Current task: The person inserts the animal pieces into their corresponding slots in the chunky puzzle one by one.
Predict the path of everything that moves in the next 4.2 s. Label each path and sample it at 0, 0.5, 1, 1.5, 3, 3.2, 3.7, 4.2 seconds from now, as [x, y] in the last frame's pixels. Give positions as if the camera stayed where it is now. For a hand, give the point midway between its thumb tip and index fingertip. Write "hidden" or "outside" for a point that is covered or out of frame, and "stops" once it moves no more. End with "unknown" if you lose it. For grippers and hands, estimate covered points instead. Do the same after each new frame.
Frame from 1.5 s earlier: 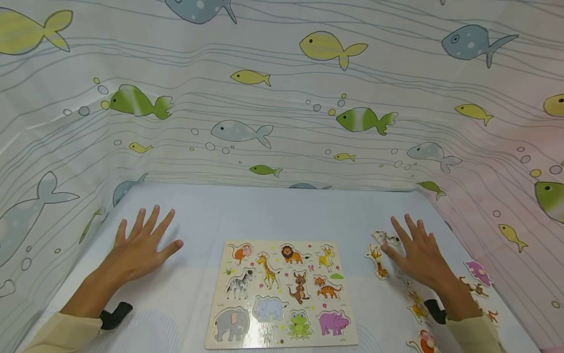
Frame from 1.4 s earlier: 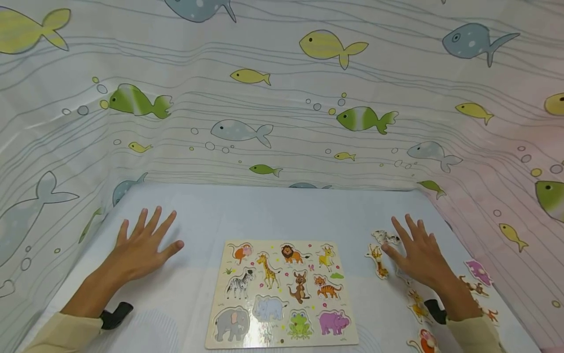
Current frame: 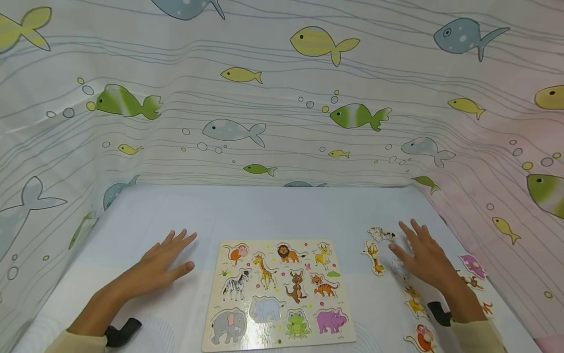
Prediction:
left hand: [189, 251] [199, 269] [204, 274] [205, 279] unknown
right hand: [392, 235] [391, 239] [380, 242] [373, 249] [368, 255] stops

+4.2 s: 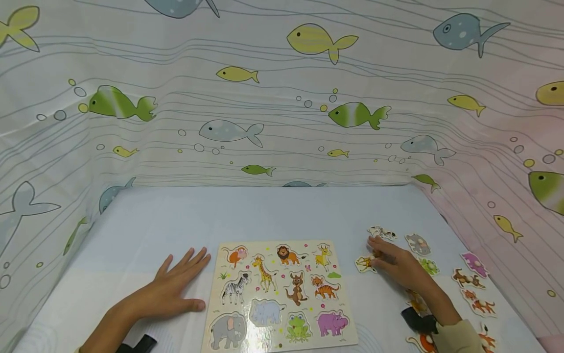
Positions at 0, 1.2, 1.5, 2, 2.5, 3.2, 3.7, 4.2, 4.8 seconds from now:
giraffe puzzle piece: [366, 263] [371, 259] [369, 254] [351, 254] [328, 253] [304, 256] [297, 258] [287, 262] [276, 269]
right hand: [365, 254] [366, 251] [359, 250] [341, 248] [321, 246] [297, 252] [290, 255] [279, 257] [268, 264]

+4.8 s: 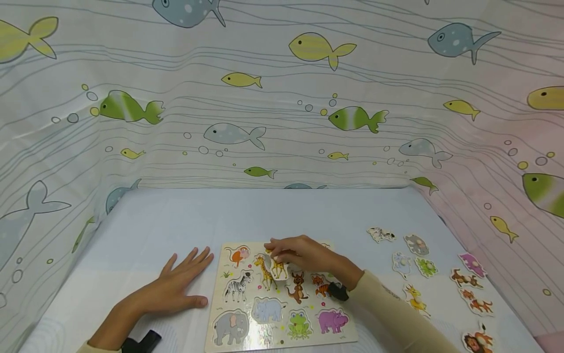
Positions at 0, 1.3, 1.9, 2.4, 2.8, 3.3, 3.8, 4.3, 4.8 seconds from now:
giraffe puzzle piece: [278, 267] [269, 274] [267, 276] [267, 277] [267, 277] [267, 277] [267, 278] [266, 277] [266, 273]
right hand: [269, 262] [260, 268] [257, 271] [257, 273] [257, 273] [258, 273] [257, 273] [256, 274] [253, 270]

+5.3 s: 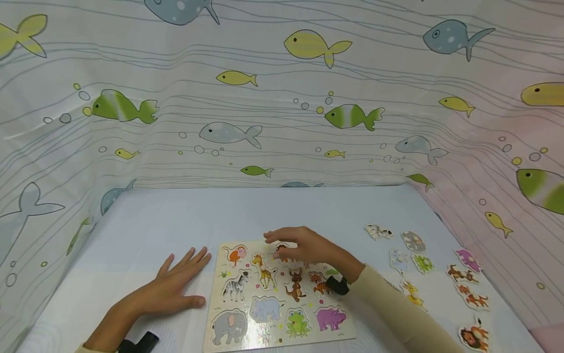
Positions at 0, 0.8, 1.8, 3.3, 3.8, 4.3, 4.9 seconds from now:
right hand: [265, 252] [319, 224] [367, 214] [381, 223] [377, 225] [374, 230] [374, 229]

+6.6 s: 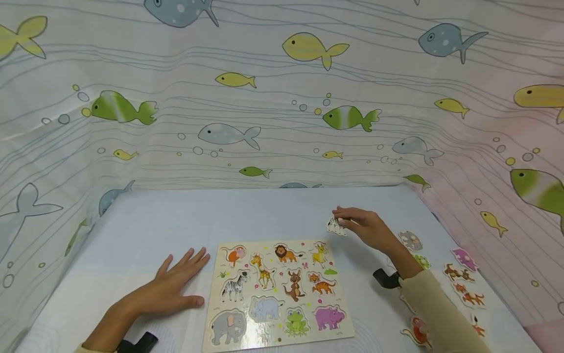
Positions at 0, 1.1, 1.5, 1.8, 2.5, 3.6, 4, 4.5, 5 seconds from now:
zebra puzzle piece: [337, 226] [270, 254] [249, 265] [244, 271] [236, 280] [233, 287] stops
right hand: [333, 220] [264, 249] [246, 261] [238, 266] [231, 272] [225, 280] [226, 280] [227, 283] [226, 286]

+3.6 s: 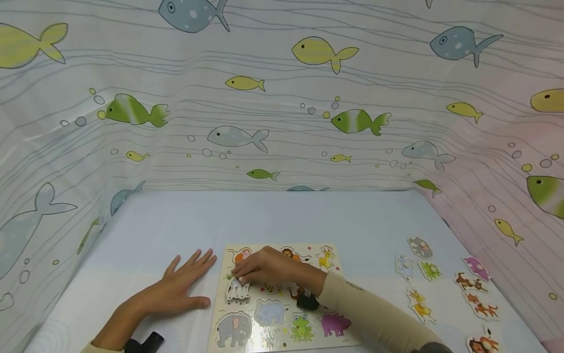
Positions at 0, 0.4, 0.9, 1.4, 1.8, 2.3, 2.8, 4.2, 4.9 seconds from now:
right hand: [232, 282] [232, 282] [233, 285] [232, 288] [232, 288] [232, 289] [230, 280] [427, 236] [486, 249]

